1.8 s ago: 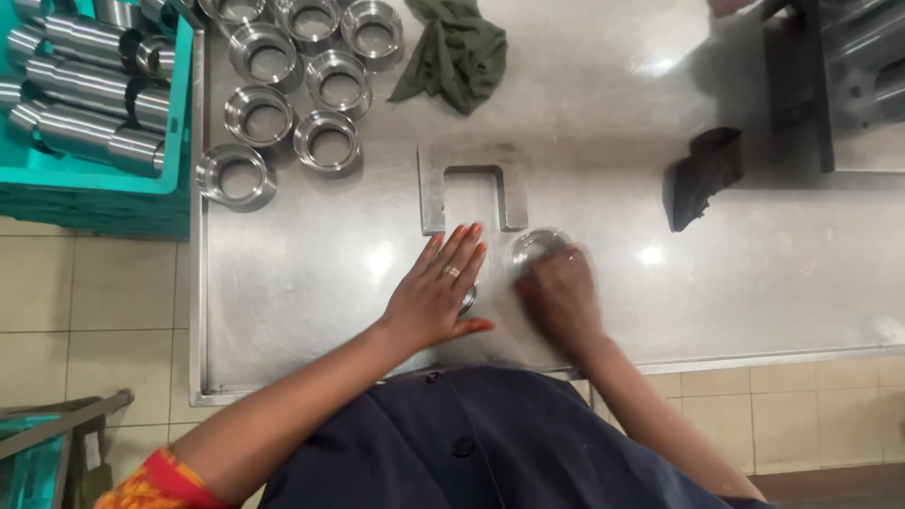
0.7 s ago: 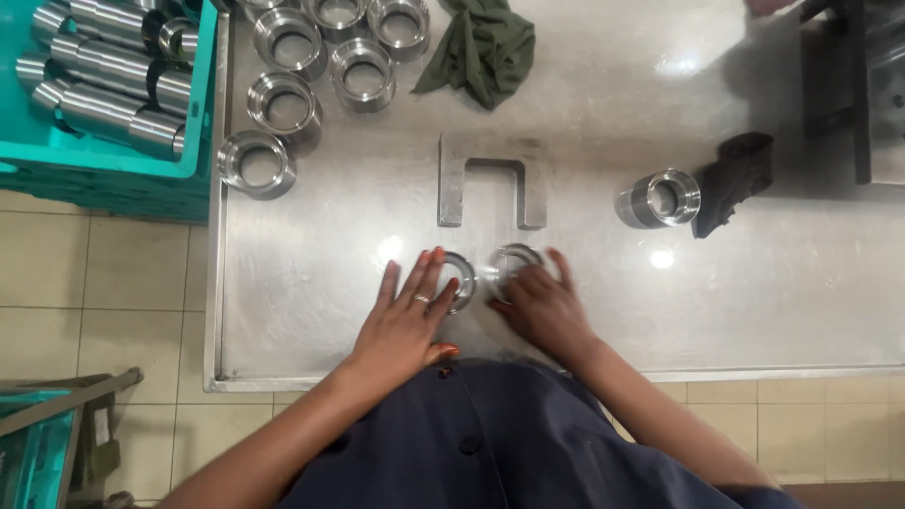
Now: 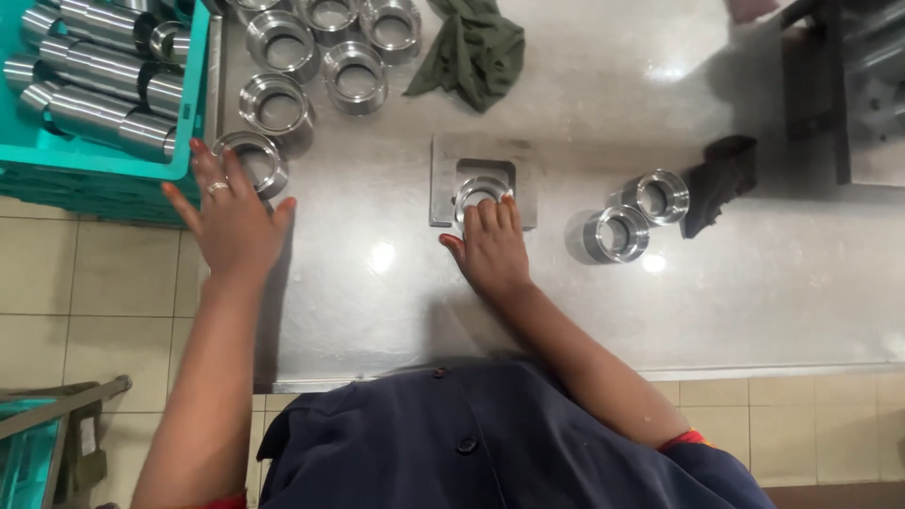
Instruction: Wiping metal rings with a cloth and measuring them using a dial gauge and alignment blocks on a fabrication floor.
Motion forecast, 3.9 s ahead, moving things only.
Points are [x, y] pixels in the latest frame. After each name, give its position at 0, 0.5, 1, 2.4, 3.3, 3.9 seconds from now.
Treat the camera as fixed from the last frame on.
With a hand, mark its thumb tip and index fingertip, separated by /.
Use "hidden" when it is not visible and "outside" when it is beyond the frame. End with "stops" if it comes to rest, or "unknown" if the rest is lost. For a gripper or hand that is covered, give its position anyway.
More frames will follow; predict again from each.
shiny steel ring: [484, 202] [538, 251] [691, 144] stops
shiny steel ring: [250, 165] [423, 272] [501, 194] [668, 221] [683, 190] [683, 190]
shiny steel ring: [276, 107] [276, 107] [276, 107] [491, 282] [494, 177] [605, 241]
left hand: [292, 204]/[226, 160] [435, 334]/[424, 281] [495, 256]/[496, 200] [474, 298]/[477, 284] [349, 246]/[350, 234] [362, 207]/[342, 163]
right hand: [446, 234]/[467, 214] [511, 274]/[537, 262] [541, 234]/[548, 211] [597, 222]/[627, 204] [453, 208]/[482, 196] [570, 247]/[617, 205]

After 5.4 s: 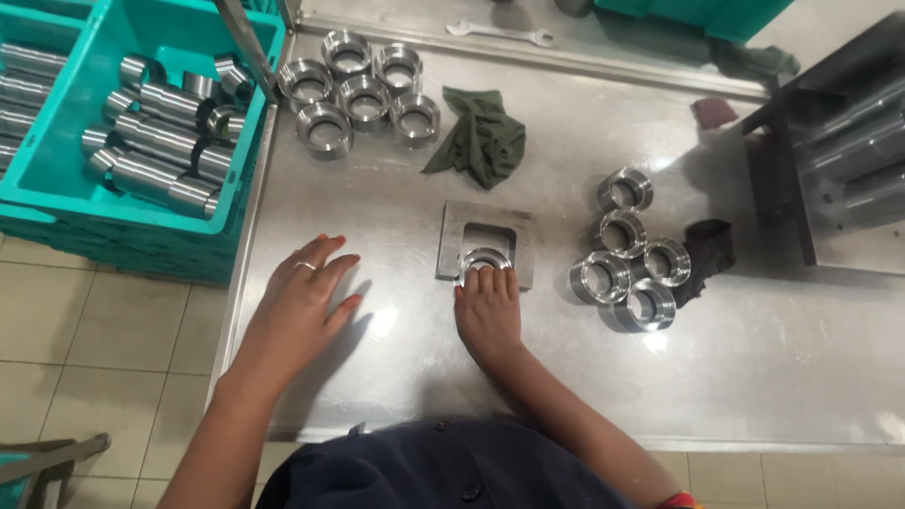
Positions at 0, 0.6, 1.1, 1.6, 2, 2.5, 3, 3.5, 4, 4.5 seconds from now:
shiny steel ring: [485, 271] [479, 244] [555, 312] [604, 284] stops
shiny steel ring: [324, 130] [313, 115] [367, 279] [458, 331] [461, 338] [486, 335] [507, 306] [519, 280] [531, 342] [634, 306]
shiny steel ring: [413, 119] [413, 119] [413, 119] [413, 119] [413, 119] [413, 119] [413, 119] [413, 119] [455, 168] [469, 362]
left hand: [359, 299]/[356, 261] [350, 172]/[319, 122] [379, 327]/[370, 292] [429, 345]/[436, 328] [370, 267]/[374, 253] unknown
right hand: [456, 292]/[472, 279] [437, 273]/[471, 256] [519, 323]/[537, 326] [491, 326]/[507, 294] [440, 381]/[438, 349] [457, 371]/[473, 339] [472, 337]/[494, 308] [467, 322]/[510, 284] [501, 357]/[520, 355] [589, 316]/[616, 299]

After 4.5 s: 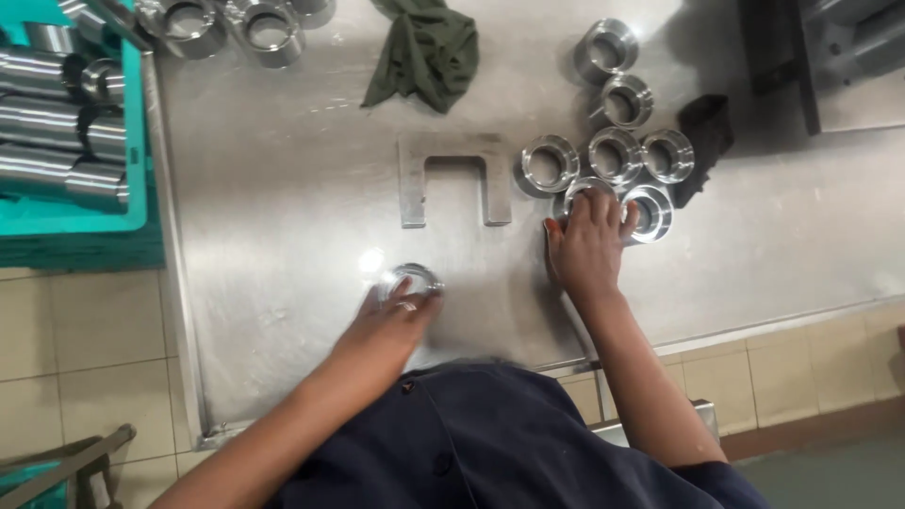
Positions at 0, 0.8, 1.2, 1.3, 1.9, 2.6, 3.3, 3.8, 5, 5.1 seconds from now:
shiny steel ring: [412, 290] [460, 204] [520, 233] [521, 226] [545, 195] stops
shiny steel ring: [267, 28] [284, 67] [376, 293] [395, 292] [427, 191] [436, 187] [476, 231] [479, 300] [568, 372] [568, 372]
shiny steel ring: [307, 7] [307, 7] [307, 7] [307, 7] [307, 7] [294, 2] [393, 301] [402, 335] [479, 247] [476, 246]
shiny steel ring: [185, 21] [185, 21] [185, 21] [185, 21] [185, 21] [185, 21] [185, 21] [185, 21] [185, 21] [197, 68]
U-shaped steel gauge block: [454, 147] [454, 147] [454, 147] [454, 147] [434, 148] [464, 174] stops
left hand: [408, 334]/[432, 289] [340, 135]/[313, 85] [380, 322]/[395, 310] [402, 326]/[415, 309] [419, 212]/[424, 173] [350, 70]/[312, 8] [400, 312]/[392, 299] [400, 329]/[404, 320] [396, 147]/[384, 111] [327, 97]/[267, 41]
right hand: [545, 224]/[571, 202] [423, 242]/[449, 226] [488, 261]/[511, 232] [494, 248]/[522, 211] [422, 263]/[440, 214] [427, 238]/[450, 229] [427, 237]/[448, 228] [444, 276]/[457, 263] [421, 260]/[466, 229] [424, 263]/[471, 235]

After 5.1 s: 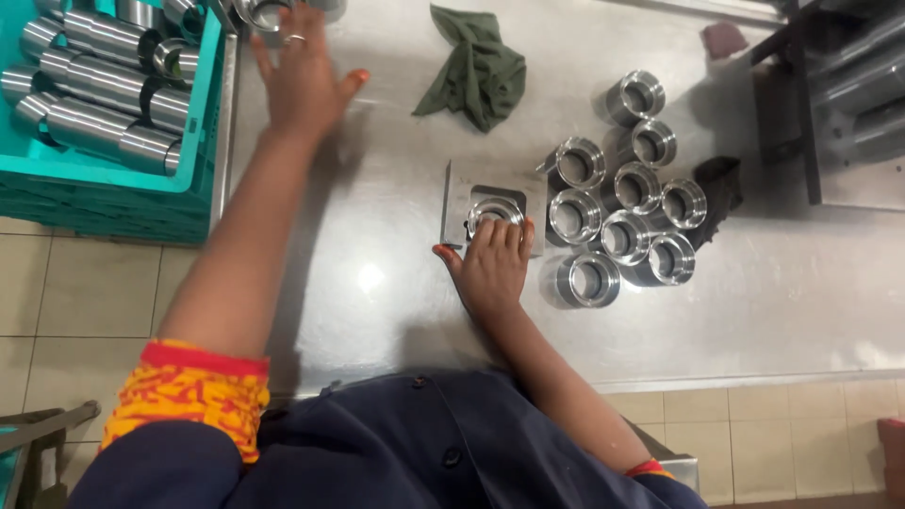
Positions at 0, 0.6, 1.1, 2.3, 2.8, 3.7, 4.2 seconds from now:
shiny steel ring: [495, 222] [478, 229] [535, 260] [585, 229] stops
shiny steel ring: [264, 13] [300, 148] [470, 292] [476, 204] [520, 236] [554, 188] [562, 187]
shiny steel ring: [324, 6] hidden hidden hidden outside [468, 289] [478, 199]
U-shaped steel gauge block: [498, 175] [498, 175] [498, 175] [473, 156] [459, 134] stops
left hand: [364, 78]/[318, 17] [350, 221]/[328, 161] [458, 324]/[490, 271] [435, 246]/[450, 158] [357, 32]/outside [445, 311]/[452, 308] [482, 230]/[478, 200]
right hand: [434, 247]/[483, 227] [439, 254]/[465, 252] [506, 272]/[542, 239] [437, 246]/[464, 216] [482, 254]/[505, 252] [518, 214]/[543, 189] [536, 225]/[523, 187]

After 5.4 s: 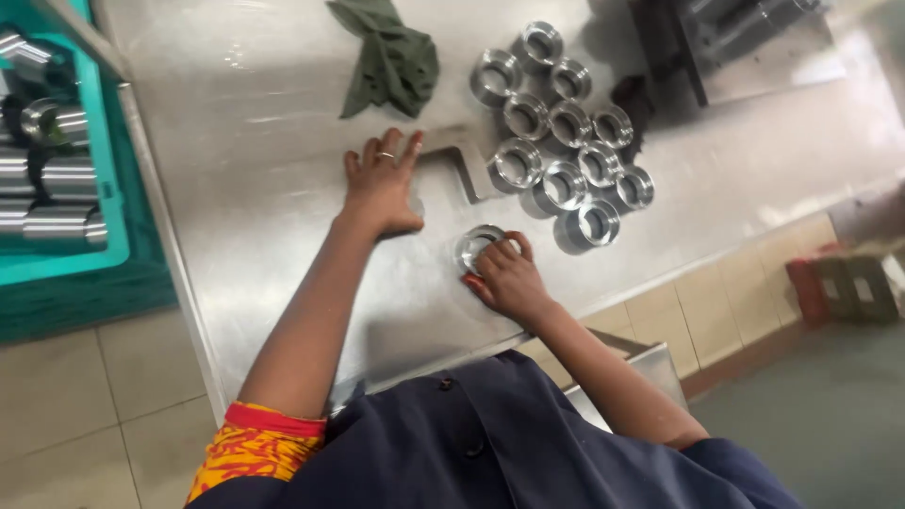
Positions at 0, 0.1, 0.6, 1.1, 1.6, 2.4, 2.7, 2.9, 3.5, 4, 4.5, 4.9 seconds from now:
shiny steel ring: [609, 127] [609, 127] [609, 127] [609, 127] [691, 182] [732, 183] [749, 183] stops
shiny steel ring: [539, 45] [539, 45] [539, 45] [539, 45] [644, 104] [710, 108] stops
shiny steel ring: [568, 81] [568, 81] [568, 81] [629, 81] [697, 134] [741, 142] stops
shiny steel ring: [567, 124] [567, 124] [582, 137] hidden hidden [704, 156] stops
shiny steel ring: [496, 75] [496, 75] [496, 75] [496, 75] [590, 126] [683, 119] stops
shiny steel ring: [525, 116] [525, 116] [525, 116] [555, 120] [610, 160] [668, 152] stops
shiny steel ring: [594, 222] [594, 222] [594, 222] [594, 222] [638, 248] [680, 240] stops
shiny steel ring: [561, 185] [561, 185] [561, 185] [612, 175] [639, 197] [674, 194] stops
shiny steel ring: [516, 164] [516, 164] [516, 164] [535, 162] [576, 185] [639, 171] stops
shiny steel ring: [484, 250] [512, 252] [577, 242] [605, 228] [625, 228] [658, 229] stops
U-shaped steel gauge block: [436, 139] [426, 141] [436, 112] stops
black cloth: [632, 106] [632, 106] [632, 106] [632, 106] [632, 106] [632, 106] [713, 141] [738, 168] [767, 184] [773, 184] [713, 190] [709, 199]
left hand: [411, 227]/[419, 133] [402, 225]/[408, 135] [535, 232]/[525, 158] [625, 222]/[588, 170] [654, 242]/[627, 191] [597, 107]/[583, 82] [704, 208]/[696, 174] [759, 178]/[733, 150] [807, 164]/[798, 152] [823, 149]/[825, 150] [682, 200]/[696, 194] [733, 177]/[737, 143]
right hand: [467, 275]/[482, 263] [490, 276]/[504, 265] [578, 158]/[587, 129] [557, 113]/[561, 86] [618, 159]/[624, 129] [686, 167]/[690, 137] [736, 168]/[738, 147] [770, 177]/[774, 163] [836, 167]/[828, 163] [846, 168]/[843, 155] [776, 227]/[773, 218] [736, 178]/[746, 163]

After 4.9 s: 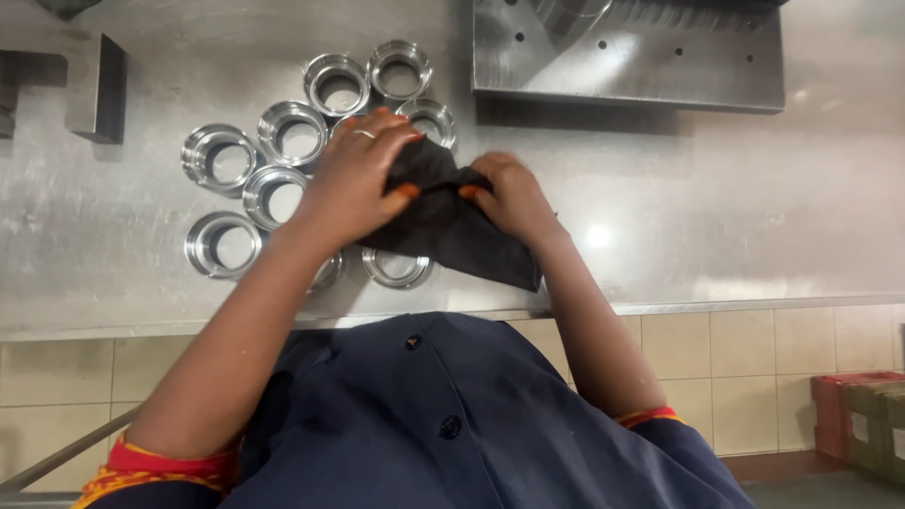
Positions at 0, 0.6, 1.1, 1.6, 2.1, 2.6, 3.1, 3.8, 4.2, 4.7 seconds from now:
shiny steel ring: [427, 203] [427, 203] [436, 213] [530, 244] [530, 242] [482, 211] [495, 197] [537, 194] outside hidden
black cloth: [455, 215] [533, 252] [628, 261] [544, 213] [540, 210] [560, 216] [547, 214] [539, 247] [793, 23] outside
left hand: [412, 192]/[416, 140] [470, 204]/[449, 177] [465, 241]/[434, 223] [513, 281]/[527, 254] [530, 297]/[542, 248] [458, 206]/[499, 167] [454, 168]/[476, 182] [498, 189]/[516, 169] [461, 209]/[446, 151] [456, 196]/[436, 164]
right hand: [470, 191]/[479, 171] [566, 284]/[553, 258] [673, 272]/[611, 218] [498, 222]/[515, 181] [502, 222]/[515, 196] [505, 219]/[524, 179] [515, 218]/[523, 185] [553, 241]/[565, 212] outside outside

